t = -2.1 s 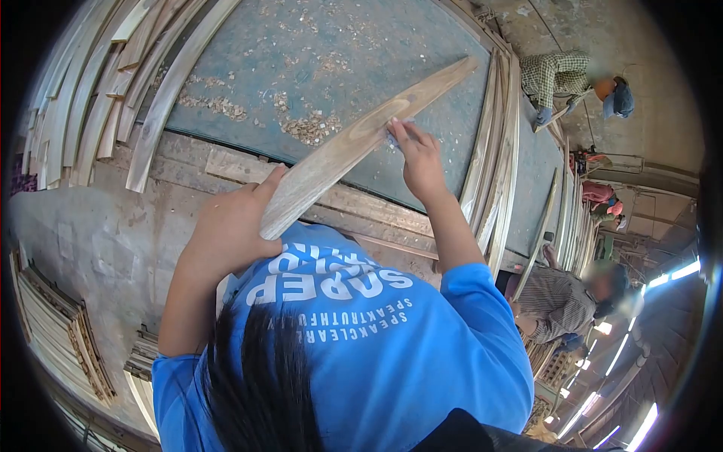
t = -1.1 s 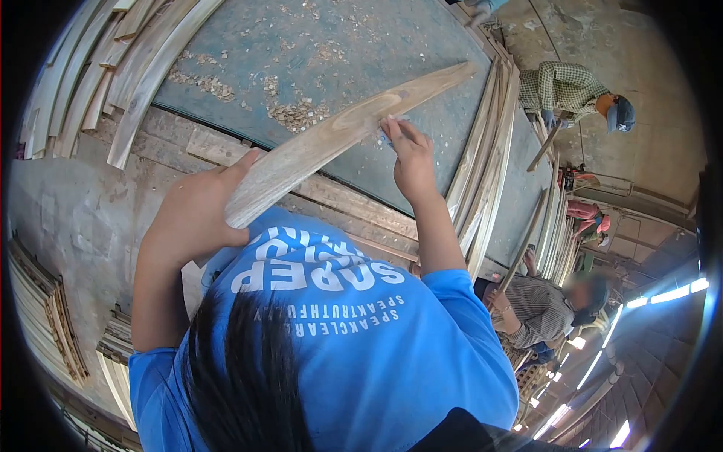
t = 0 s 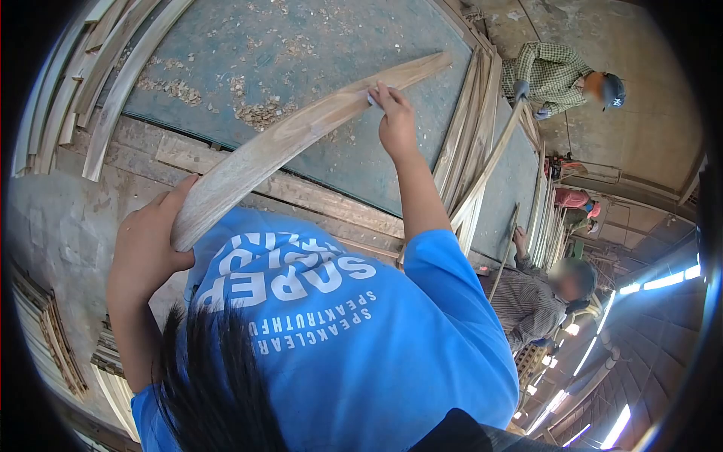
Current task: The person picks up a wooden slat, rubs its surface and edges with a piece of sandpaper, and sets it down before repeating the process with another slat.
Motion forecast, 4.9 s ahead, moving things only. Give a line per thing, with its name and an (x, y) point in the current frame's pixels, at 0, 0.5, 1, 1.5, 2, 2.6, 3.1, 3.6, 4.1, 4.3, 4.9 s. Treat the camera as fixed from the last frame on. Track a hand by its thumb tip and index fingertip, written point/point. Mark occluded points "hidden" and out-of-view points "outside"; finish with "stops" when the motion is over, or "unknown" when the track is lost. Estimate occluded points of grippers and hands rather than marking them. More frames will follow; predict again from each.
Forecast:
pale wooden slat: (303, 129) (302, 130) (295, 125) (256, 120) (250, 124) (249, 123) (252, 123) (282, 149) (264, 149) (260, 148) (244, 154)
small piece of sandpaper: (373, 98) (370, 97) (409, 88) (379, 81) (372, 79) (374, 78) (377, 76) (404, 81) (383, 83) (388, 86) (377, 84)
left hand: (183, 259)/(190, 180) (185, 259)/(191, 184) (168, 254)/(168, 189) (79, 295)/(69, 235) (81, 297)/(69, 238) (78, 289)/(68, 229) (85, 292)/(74, 233) (145, 324)/(150, 297) (143, 330)/(126, 287) (141, 323)/(119, 283) (129, 307)/(110, 276)
right hand: (386, 108)/(375, 81) (387, 108)/(371, 82) (418, 109)/(412, 81) (395, 99)/(390, 70) (387, 91)/(374, 68) (387, 88)/(375, 66) (387, 86)/(374, 63) (409, 103)/(403, 77) (398, 99)/(383, 73) (403, 102)/(388, 76) (387, 94)/(373, 73)

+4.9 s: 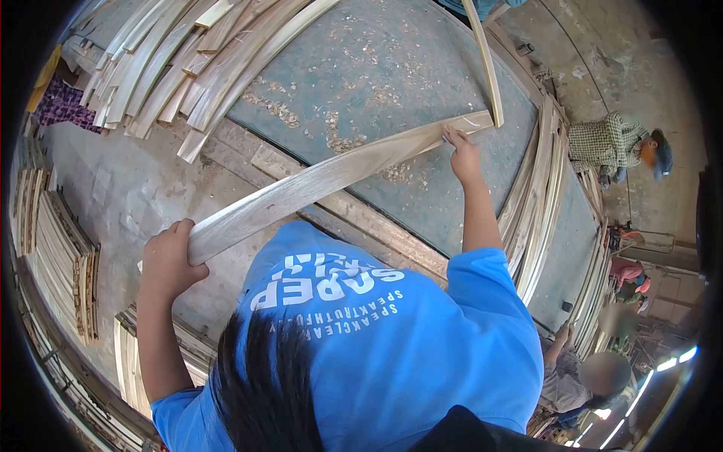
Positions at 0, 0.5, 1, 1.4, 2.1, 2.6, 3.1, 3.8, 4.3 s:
pale wooden slat: (333, 175) (316, 190) (294, 60) (260, 102) stops
wooden slat with dark knot: (516, 192) (516, 192) (516, 192) (516, 192) (516, 192) (507, 222) (484, 195) (413, 190) (399, 185)
small piece of sandpaper: (450, 137) (487, 135) (480, 195) (470, 274) (510, 347) (510, 327) (505, 271) (429, 170) (426, 165)
left hand: (197, 265)/(190, 233) (211, 276)/(193, 247) (219, 184)/(195, 165) (364, 172)/(373, 139) (463, 311)/(452, 304) (460, 278)/(450, 263) (381, 268)/(376, 234) (306, 272)/(294, 242) (304, 265)/(293, 234)
right hand: (457, 147)/(447, 127) (484, 154)/(484, 126) (474, 218)/(480, 187) (454, 289)/(472, 264) (498, 361)/(516, 346) (497, 340)/(511, 325) (492, 286)/(509, 266) (435, 189)/(433, 157) (436, 182)/(429, 151)

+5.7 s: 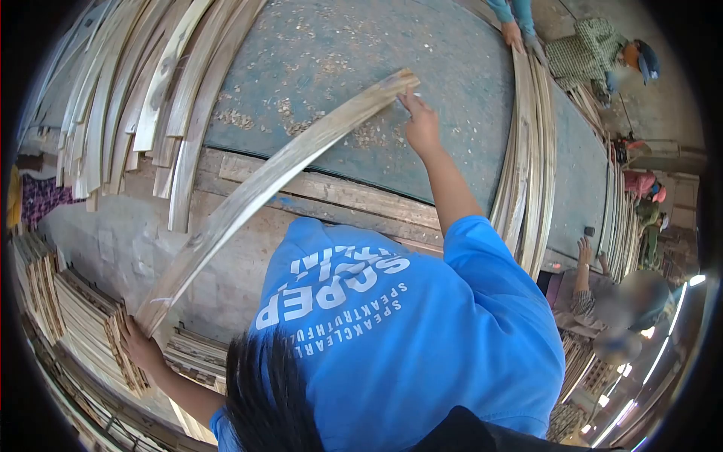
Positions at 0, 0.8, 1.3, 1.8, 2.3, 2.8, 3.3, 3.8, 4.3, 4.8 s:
wooden slat with dark knot: (271, 175) (267, 193) (264, 199) (256, 207) (258, 210) (272, 202) (312, 188) (298, 188) (291, 183) (294, 176)
small piece of sandpaper: (404, 101) (403, 83) (401, 81) (386, 85) (387, 86) (404, 78) (402, 63) (401, 69) (428, 52) (410, 60)
left hand: (136, 331)/(126, 316) (142, 357)/(129, 339) (140, 360)/(127, 342) (141, 362)/(127, 343) (141, 362)/(128, 343) (159, 363)/(147, 340) (240, 359)/(230, 341) (224, 364)/(204, 339) (213, 357)/(193, 335) (211, 355)/(190, 331)
right hand: (417, 117)/(410, 86) (410, 94)/(391, 79) (416, 92)/(392, 74) (406, 93)/(380, 79) (405, 91)/(380, 70) (419, 89)/(395, 68) (413, 94)/(397, 65) (416, 87)/(398, 62) (432, 72)/(427, 41) (423, 75)/(400, 51)

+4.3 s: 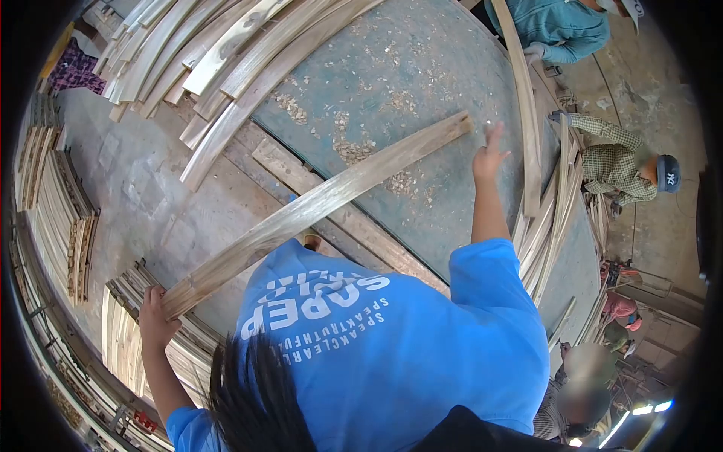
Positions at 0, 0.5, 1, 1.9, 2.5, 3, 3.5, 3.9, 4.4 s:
wooden slat with dark knot: (322, 200) (325, 197) (325, 190) (324, 183) (325, 176) (319, 171) (305, 173) (309, 180) (327, 125)
small piece of sandpaper: (490, 132) (471, 131) (464, 129) (471, 132) (462, 127) (463, 124) (452, 117) (456, 118) (489, 167)
left hand: (173, 321)/(162, 293) (172, 318)/(162, 288) (163, 315)/(154, 286) (163, 312)/(153, 279) (156, 304)/(147, 270) (143, 289)/(137, 259) (144, 291)/(135, 267) (157, 308)/(144, 284) (231, 280)/(215, 263)
right hand: (485, 151)/(494, 122) (476, 150)/(467, 119) (468, 146)/(466, 119) (475, 149)/(465, 122) (461, 144)/(454, 119) (466, 146)/(461, 115) (458, 138)/(450, 112) (458, 141)/(454, 111) (473, 176)/(510, 166)

